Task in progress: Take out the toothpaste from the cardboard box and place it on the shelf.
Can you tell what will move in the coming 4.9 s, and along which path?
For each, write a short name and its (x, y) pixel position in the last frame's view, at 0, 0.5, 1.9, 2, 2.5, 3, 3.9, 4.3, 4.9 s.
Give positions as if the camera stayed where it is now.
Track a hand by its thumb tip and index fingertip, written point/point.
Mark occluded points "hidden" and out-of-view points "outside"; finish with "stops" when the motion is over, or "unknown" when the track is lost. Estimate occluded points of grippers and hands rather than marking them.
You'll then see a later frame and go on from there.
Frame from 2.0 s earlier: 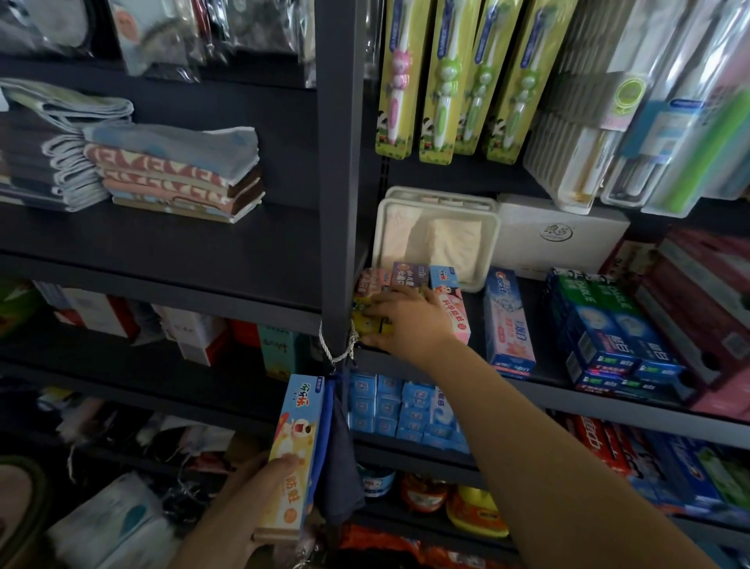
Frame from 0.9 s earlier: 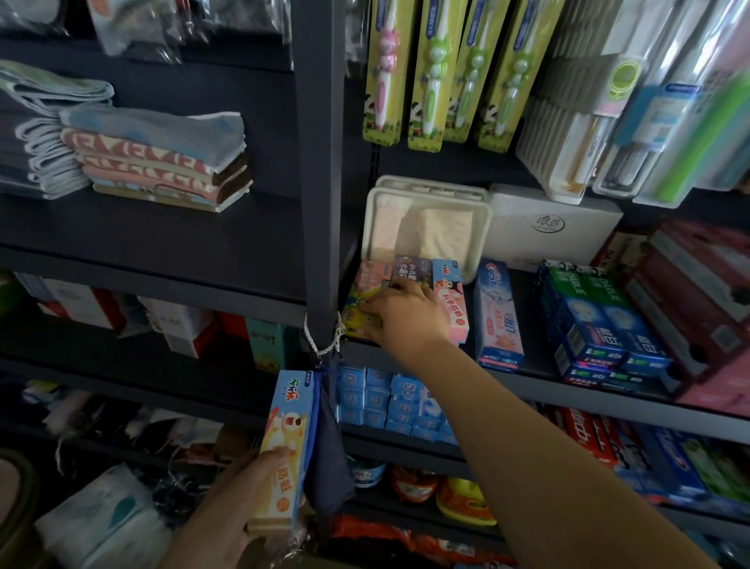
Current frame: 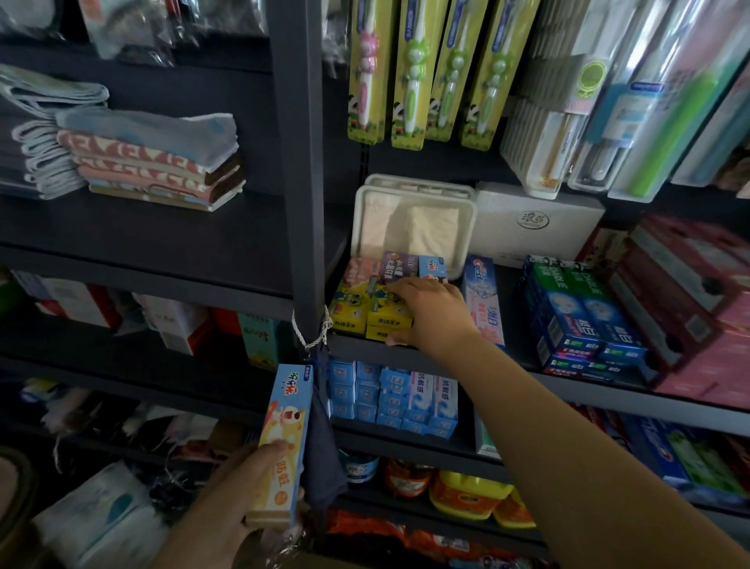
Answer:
orange and blue children's toothpaste box: hidden (326, 439) (551, 344) (547, 341) (465, 303) (461, 315) (454, 306) (455, 304) (450, 314)

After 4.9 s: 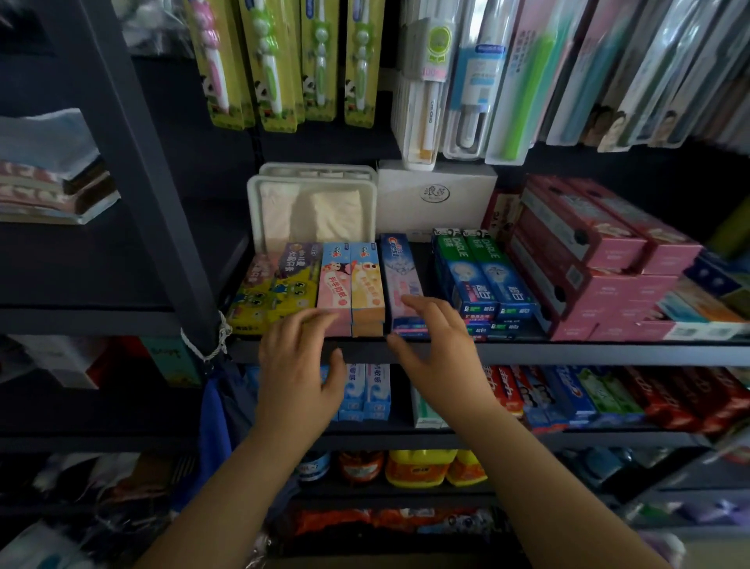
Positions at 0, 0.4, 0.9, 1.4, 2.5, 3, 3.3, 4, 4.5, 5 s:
left hand: (336, 348)/(333, 316) (378, 483)/(384, 459) outside outside outside outside outside/(499, 560) outside outside outside
right hand: (389, 336)/(400, 296) (507, 508)/(519, 479) outside outside outside outside outside outside outside outside

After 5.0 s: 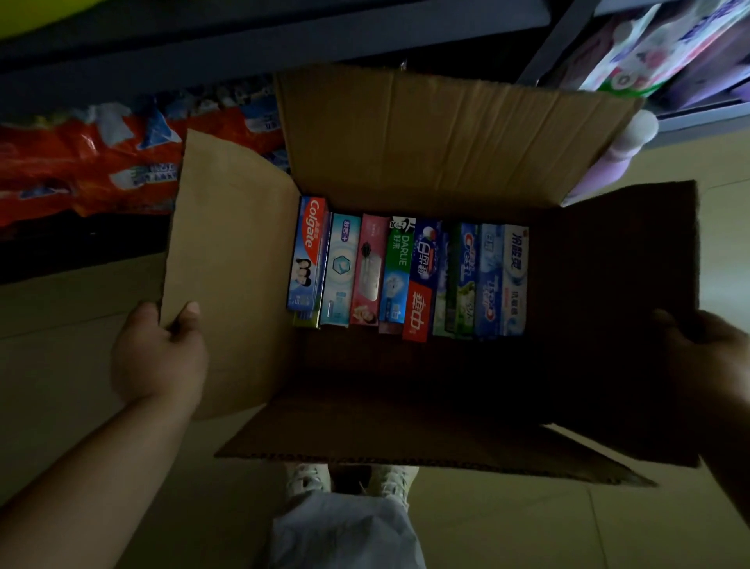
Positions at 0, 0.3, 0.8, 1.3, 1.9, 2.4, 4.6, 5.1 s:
open cardboard box: (416, 305) (406, 282) stops
red and blue Colgate toothpaste box: (307, 255) (307, 255) (307, 255) (307, 255) (265, 315) (259, 318) hidden hidden
left hand: (185, 304)/(162, 318) (209, 305)/(171, 274) (352, 293)/(348, 269) (318, 286)/(318, 275) (253, 279)/(242, 246) (252, 280)/(251, 258) unknown
right hand: (654, 312)/(650, 308) (622, 323)/(681, 264) (401, 285)/(415, 253) (385, 263)/(408, 228) (283, 278)/(293, 274) (289, 280)/(304, 265) unknown

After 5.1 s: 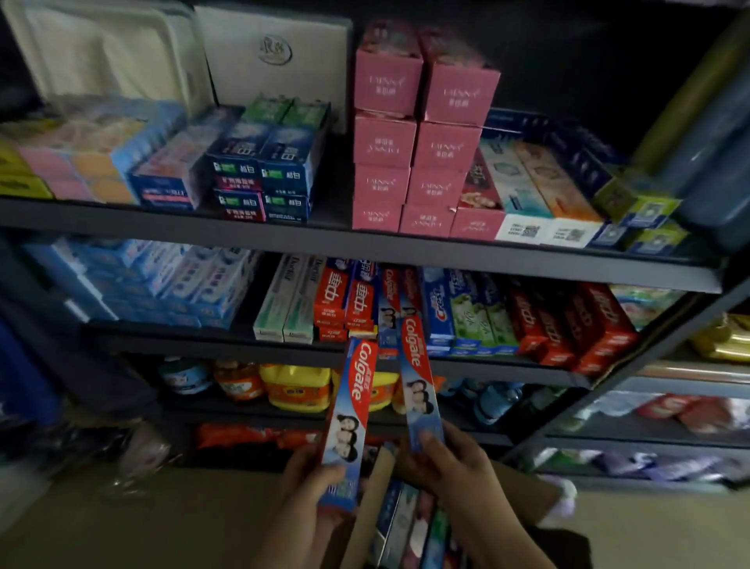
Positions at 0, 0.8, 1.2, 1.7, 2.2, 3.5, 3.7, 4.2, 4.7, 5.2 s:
red and blue Colgate toothpaste box: (349, 422) (322, 399) (330, 394) (389, 337) (387, 313) (389, 300) (389, 300) hidden hidden hidden
red and blue Colgate toothpaste box: (418, 381) (415, 314) (414, 308) (415, 307) (415, 307) (415, 307) (415, 307) hidden hidden hidden
green and blue Darlie toothpaste box: (437, 537) (437, 537) (437, 537) (437, 537) (437, 537) (437, 537) (437, 537) (437, 537) (437, 537) (441, 553)
left hand: (349, 468)/(344, 444) (309, 428)/(314, 418) (319, 429)/(317, 417) (390, 360)/(392, 358) (371, 344)/(377, 343) (341, 505)/(349, 497) (361, 557)/(368, 551) (392, 528)/(397, 525) (394, 552)/(400, 546) (416, 555)/(422, 554)
right hand: (417, 430)/(412, 421) (435, 354)/(420, 359) (412, 339)/(406, 340) (383, 389)/(377, 388) (382, 346)/(374, 353) (458, 531)/(456, 529) outside (429, 543)/(431, 542) (438, 554)/(443, 541) (426, 568)/(438, 556)

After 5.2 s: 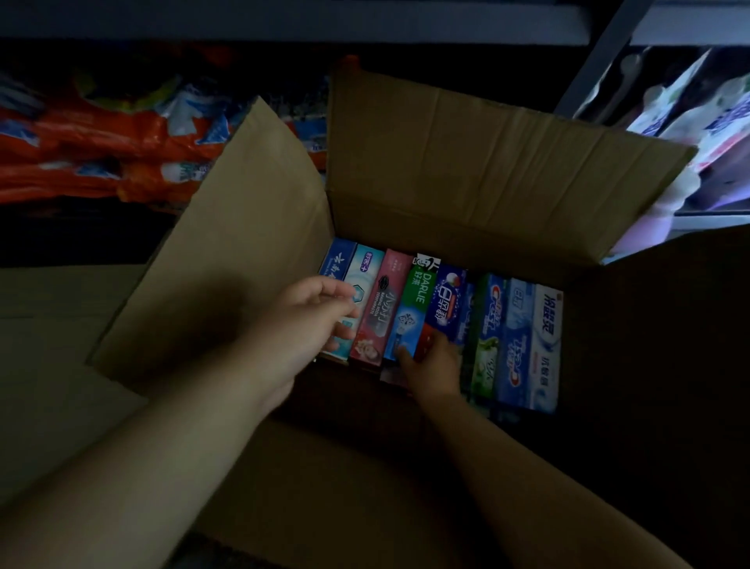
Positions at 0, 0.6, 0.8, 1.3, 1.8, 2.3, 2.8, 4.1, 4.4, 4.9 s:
green and blue Darlie toothpaste box: (412, 307) (422, 303) (381, 292) (334, 325) (326, 321) (334, 326) (329, 312) hidden hidden hidden
green and blue Darlie toothpaste box: hidden hidden (416, 303) (408, 315) (400, 345) (398, 348) (405, 312) hidden hidden hidden
left hand: (347, 299)/(359, 292) (335, 330)/(344, 323) (345, 328)/(348, 332) (341, 350)/(335, 336) (338, 342)/(336, 335) (343, 348)/(343, 338) (348, 342)/(346, 323) unknown
right hand: (393, 348)/(416, 333) (383, 339)/(411, 341) (355, 337)/(380, 328) (394, 361)/(412, 325) (393, 389)/(410, 363) (384, 390)/(388, 389) (386, 376)/(385, 367) unknown

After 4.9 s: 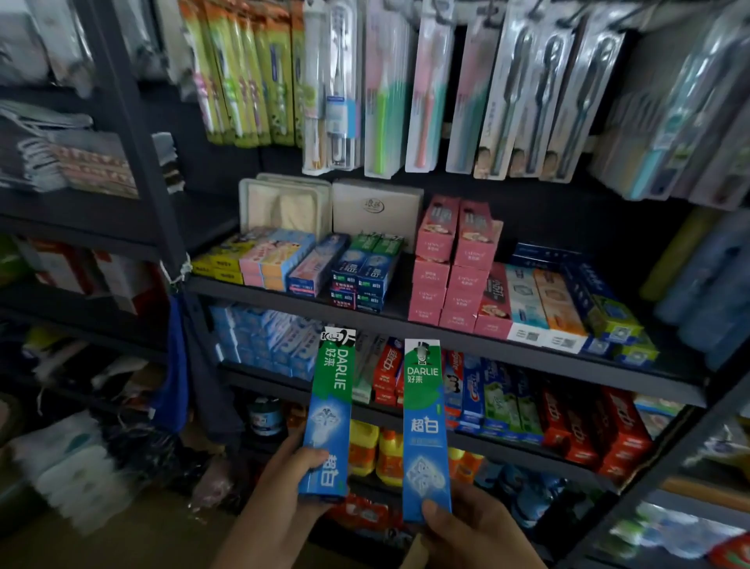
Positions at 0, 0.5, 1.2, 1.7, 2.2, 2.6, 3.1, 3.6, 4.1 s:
green and blue Darlie toothpaste box: (329, 412) (297, 307) (290, 277) (275, 281) (283, 284) (326, 266) (370, 243) (376, 249) (378, 246)
green and blue Darlie toothpaste box: (424, 429) (332, 271) (332, 225) (343, 243) (344, 236) stops
left hand: (329, 447)/(338, 429) (290, 331)/(291, 316) (289, 278)/(297, 282) (270, 297)/(279, 288) (273, 301)/(284, 290) (318, 275)/(327, 273) (335, 270)/(337, 258) (361, 276)/(365, 244) (367, 279)/(374, 245)
right hand: (434, 564)/(405, 494) (367, 361)/(370, 358) (386, 293)/(389, 306) (396, 297)/(391, 310) (396, 306)/(389, 304) (319, 301)/(313, 310) (373, 259)/(366, 273) (379, 258)/(386, 274) (381, 284)/(390, 276)

